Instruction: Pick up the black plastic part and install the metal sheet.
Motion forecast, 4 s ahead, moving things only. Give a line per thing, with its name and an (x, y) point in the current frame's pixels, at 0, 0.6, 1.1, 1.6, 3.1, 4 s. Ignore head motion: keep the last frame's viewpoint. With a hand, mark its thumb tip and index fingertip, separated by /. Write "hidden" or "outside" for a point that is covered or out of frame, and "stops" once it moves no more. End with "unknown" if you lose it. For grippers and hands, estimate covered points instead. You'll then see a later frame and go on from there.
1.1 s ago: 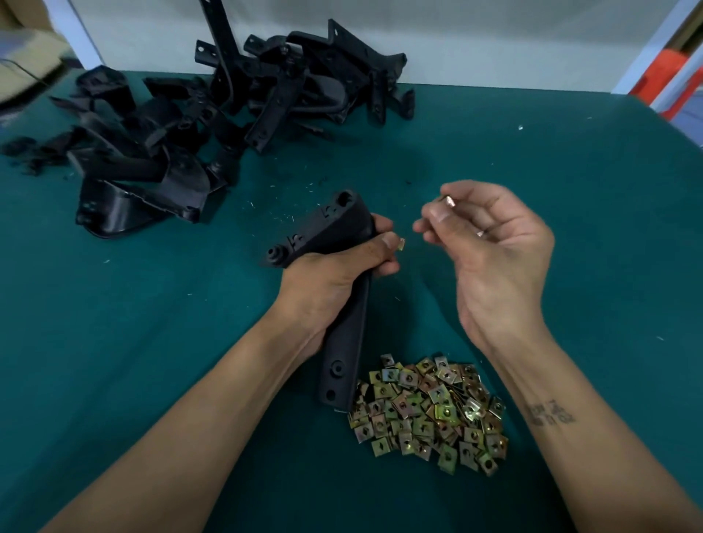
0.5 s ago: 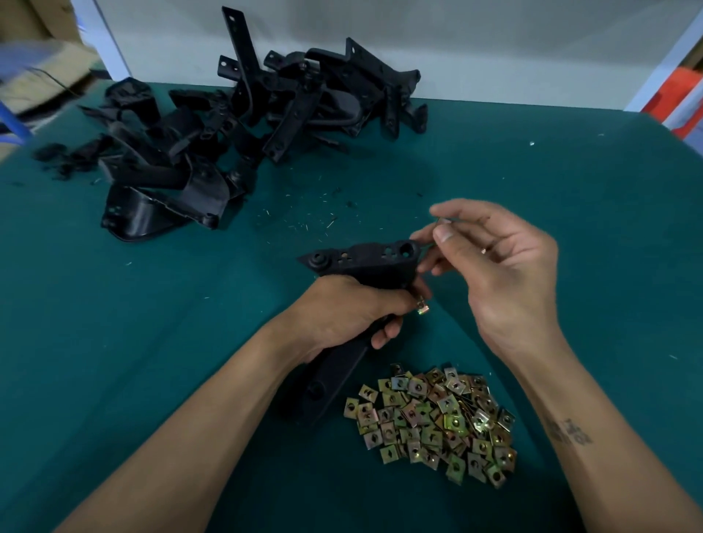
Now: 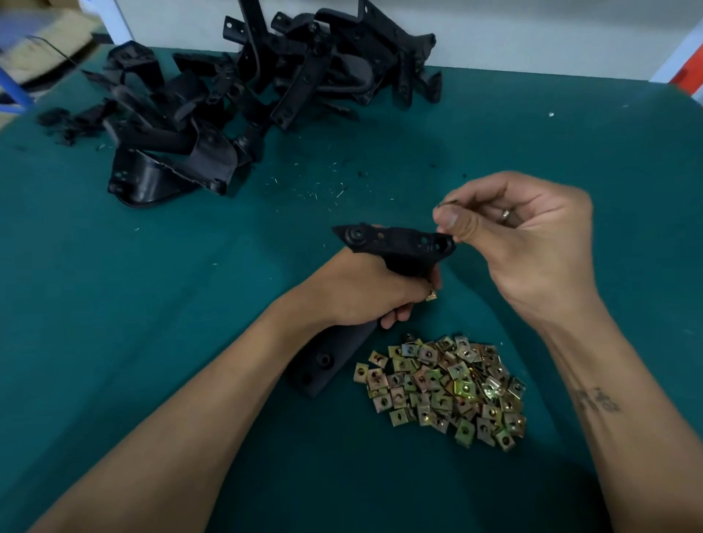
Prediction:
black plastic L-shaped bracket: (376, 291) (366, 276) (361, 253) (363, 272) (371, 279) (333, 248)
brass-colored metal clip: (445, 206) (430, 207) (419, 207) hidden (423, 222) (365, 181)
brass-colored metal clip: (432, 296) (425, 253) (406, 240) hidden hidden hidden
left hand: (419, 284)/(431, 292) (412, 251)/(423, 252) (410, 212)/(418, 215) (407, 234)/(417, 235) (420, 246)/(427, 254) (363, 216)/(380, 212)
right hand: (435, 207)/(449, 199) (440, 245)/(440, 243) (419, 220)/(418, 212) (459, 195)/(464, 188) (432, 220)/(416, 223) (406, 250)/(411, 245)

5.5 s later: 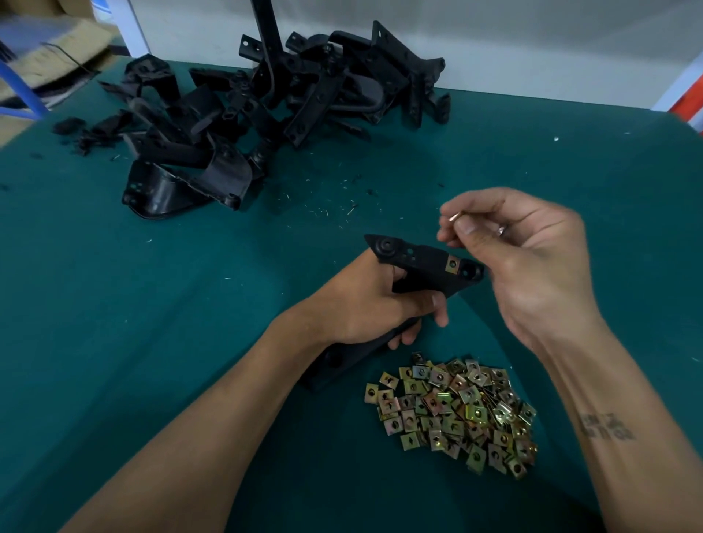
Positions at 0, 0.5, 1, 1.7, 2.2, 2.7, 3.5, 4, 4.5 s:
black plastic L-shaped bracket: (393, 304) (398, 304) (398, 305) (397, 306) (395, 306) (393, 307) (392, 313) (396, 309) (630, 336)
brass-colored metal clip: (453, 265) (456, 271) (454, 273) (452, 274) hidden hidden hidden (441, 267) (588, 208)
brass-colored metal clip: (455, 218) (418, 240) (419, 241) (416, 241) (414, 243) (412, 245) (412, 261) (398, 258) (527, 250)
left hand: (434, 295)/(441, 300) (438, 293)/(434, 302) (435, 293)/(433, 301) (440, 293)/(431, 298) (439, 297)/(436, 309) (438, 294)/(436, 308) (440, 291)/(444, 309) (439, 289)/(446, 295) (653, 247)/(663, 303)
right hand: (452, 224)/(447, 210) (421, 234)/(423, 238) (427, 234)/(428, 240) (420, 231)/(423, 239) (416, 234)/(423, 242) (414, 237)/(417, 245) (436, 241)/(418, 265) (485, 210)/(470, 215) (602, 365)/(614, 275)

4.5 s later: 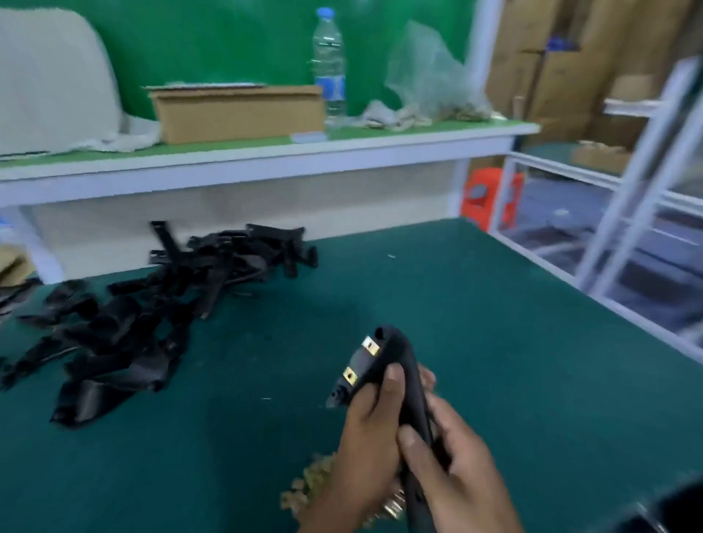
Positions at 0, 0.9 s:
black plastic L-shaped bracket: (409, 409) outside
left hand: (404, 358)/(430, 382) outside
right hand: (396, 431)/(387, 379) outside

